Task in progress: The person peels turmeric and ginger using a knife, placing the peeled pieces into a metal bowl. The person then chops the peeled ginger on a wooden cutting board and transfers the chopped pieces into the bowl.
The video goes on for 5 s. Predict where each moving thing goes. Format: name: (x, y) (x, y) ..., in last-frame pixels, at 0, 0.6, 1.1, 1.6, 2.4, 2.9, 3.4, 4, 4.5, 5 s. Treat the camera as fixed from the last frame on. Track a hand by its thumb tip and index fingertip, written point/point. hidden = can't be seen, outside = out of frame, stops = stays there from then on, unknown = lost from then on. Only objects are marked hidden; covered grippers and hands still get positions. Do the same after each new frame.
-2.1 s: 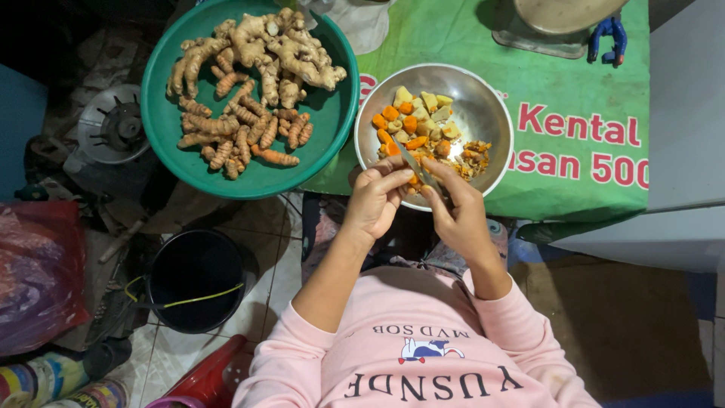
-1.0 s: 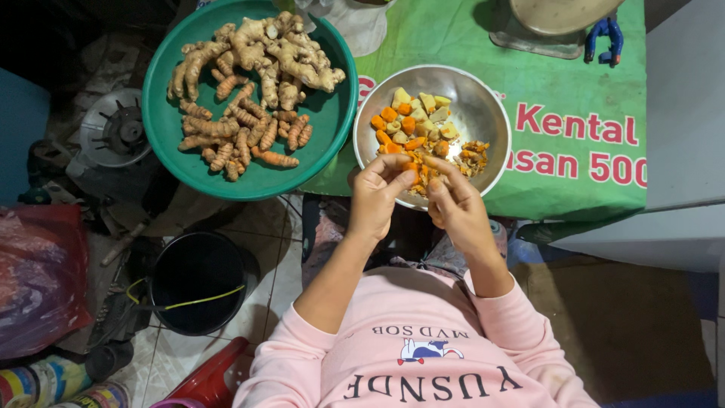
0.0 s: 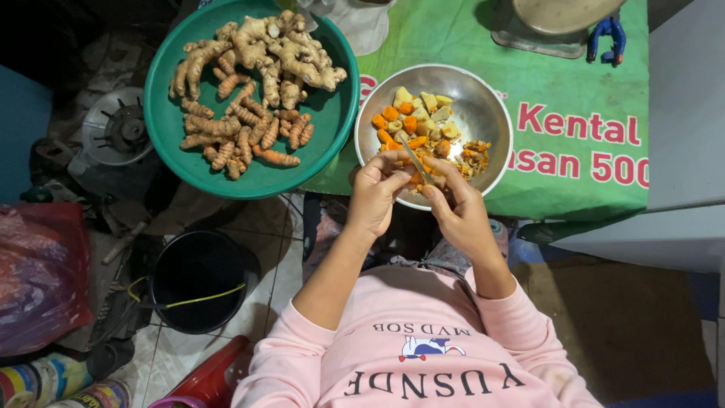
small metal knife: (424, 173) (431, 172) (421, 177) (430, 177) (417, 180) (426, 181) (440, 163) (479, 181) (470, 165) (475, 181)
small orange turmeric piece: (413, 176) (414, 171) (413, 180) (414, 176) (410, 166) (413, 164) (409, 162) hidden hidden hidden
left hand: (407, 172)/(408, 155) (409, 169)/(409, 157) (407, 175)/(407, 161) (406, 171)/(407, 160) (402, 176)/(404, 155) (407, 175)/(409, 154) (404, 173)/(404, 152) (396, 184)/(399, 153) (409, 176)/(417, 153) (409, 186)/(421, 169)
right hand: (426, 190)/(426, 159) (437, 181)/(428, 160) (423, 194)/(424, 165) (436, 182)/(424, 163) (424, 198)/(421, 165) (426, 193)/(425, 166) (450, 175)/(438, 157) (466, 189)/(478, 158) (459, 172)/(464, 153) (440, 171)/(443, 150)

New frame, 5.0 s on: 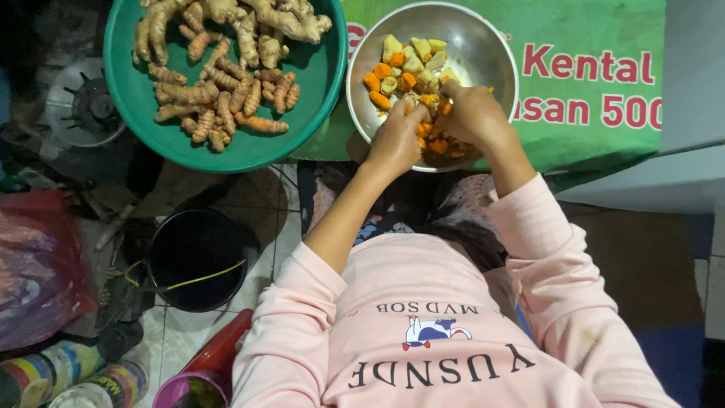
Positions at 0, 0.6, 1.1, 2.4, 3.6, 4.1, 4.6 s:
small metal knife: (485, 128) (492, 149) (522, 153) (543, 139) (454, 167) stops
metal bowl: (433, 86) (447, 88) (478, 99) (473, 103) (466, 104) stops
left hand: (410, 138)/(423, 118) (437, 145)/(452, 119) (451, 90)/(460, 80) (507, 131)/(514, 124) (425, 155)/(429, 138) (423, 163)/(426, 151) (429, 165)/(431, 153)
right hand: (445, 120)/(447, 94) (467, 165)/(480, 136) (506, 169)/(510, 153) (520, 151)/(523, 139) (457, 179)/(457, 142) (452, 187)/(452, 150) (452, 191)/(450, 155)

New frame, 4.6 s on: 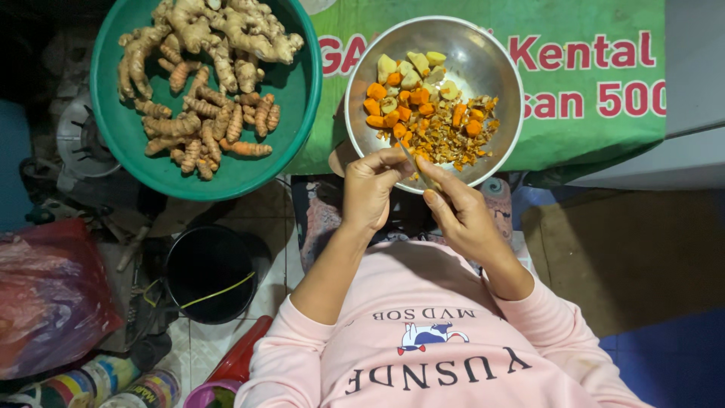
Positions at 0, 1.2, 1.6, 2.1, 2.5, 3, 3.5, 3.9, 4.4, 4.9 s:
small metal knife: (423, 176) (429, 175) (435, 178) (452, 161) (426, 175) (424, 174) (431, 178) (432, 170) (445, 161) (421, 176)
right hand: (426, 196)/(421, 160) (434, 194)/(429, 159) (437, 185)/(430, 158) (459, 169)/(442, 149) (432, 194)/(429, 157) (430, 193)/(426, 162) (431, 190)/(426, 160) (439, 181)/(431, 164) (449, 169)/(437, 159) (425, 193)/(423, 156)

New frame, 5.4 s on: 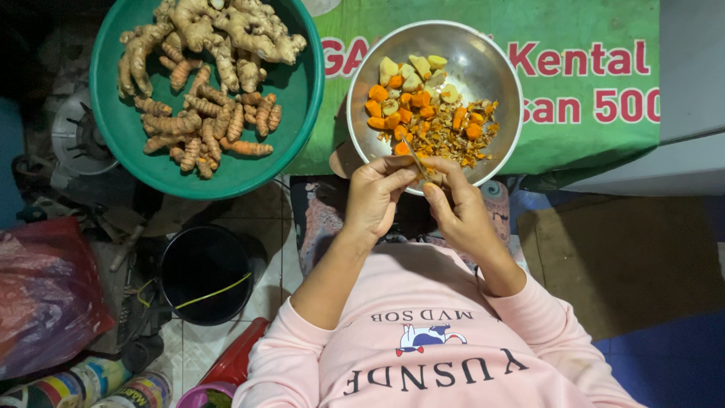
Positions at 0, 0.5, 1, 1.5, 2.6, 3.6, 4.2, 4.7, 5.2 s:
small metal knife: (426, 176) (433, 169) (420, 175) (427, 178) (454, 157) (426, 175) (439, 174) (452, 162) (434, 176)
right hand: (425, 188)/(426, 163) (441, 184)/(430, 159) (424, 194)/(422, 160) (431, 186)/(425, 166) (457, 162)/(450, 163) (429, 190)/(427, 163) (447, 177)/(437, 162) (460, 166)/(446, 163) (434, 189)/(432, 153)

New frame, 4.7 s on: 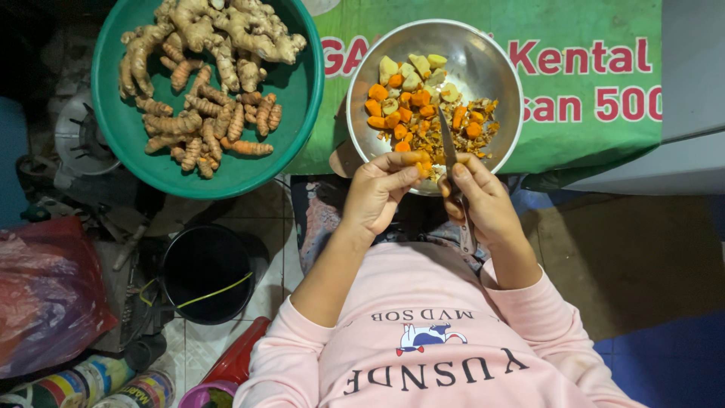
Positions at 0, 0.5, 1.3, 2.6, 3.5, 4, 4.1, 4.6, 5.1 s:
small metal knife: (451, 162) (432, 176) (423, 173) (443, 171) (432, 172) (478, 131) (484, 134) (496, 145) (493, 143)
small orange turmeric piece: (424, 167) (420, 162) (415, 171) (425, 164) (428, 174) (402, 148) hidden hidden hidden
left hand: (412, 170)/(413, 158) (404, 166)/(408, 151) (409, 172)/(409, 160) (416, 169)/(416, 157) (421, 174)/(420, 165) (401, 139)/(399, 121) (417, 146)/(403, 105) (458, 144)/(466, 130) (417, 103)/(428, 92)
right hand: (459, 166)/(445, 163) (433, 189)/(431, 153) (425, 191)/(427, 159) (445, 176)/(443, 148) (438, 186)/(430, 165) (462, 142)/(460, 137) (469, 150)/(469, 139) (486, 155)/(490, 131) (480, 160)/(486, 134)

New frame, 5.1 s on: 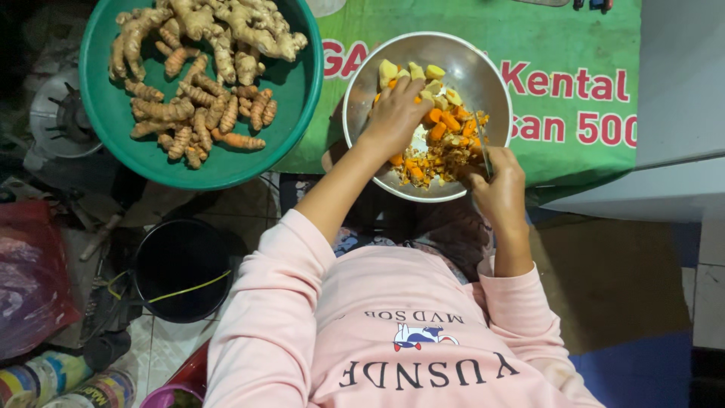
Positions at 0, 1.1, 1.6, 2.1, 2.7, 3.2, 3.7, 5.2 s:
small metal knife: (486, 159) (460, 118) (457, 106) (454, 94) (450, 66) (431, 72) (419, 59) (421, 43)
left hand: (414, 116)/(426, 107) (380, 117)/(398, 95) (410, 153)/(416, 103) (393, 111)/(401, 100) (412, 93)/(412, 82) (397, 99)/(397, 84) (398, 85)/(389, 80) outside
right hand: (473, 174)/(480, 150) (449, 127)/(448, 109) (425, 139)/(436, 81) (447, 121)/(447, 107) (434, 90)/(438, 58) (447, 99)/(452, 56) (438, 82)/(445, 84) (438, 75)/(437, 59)

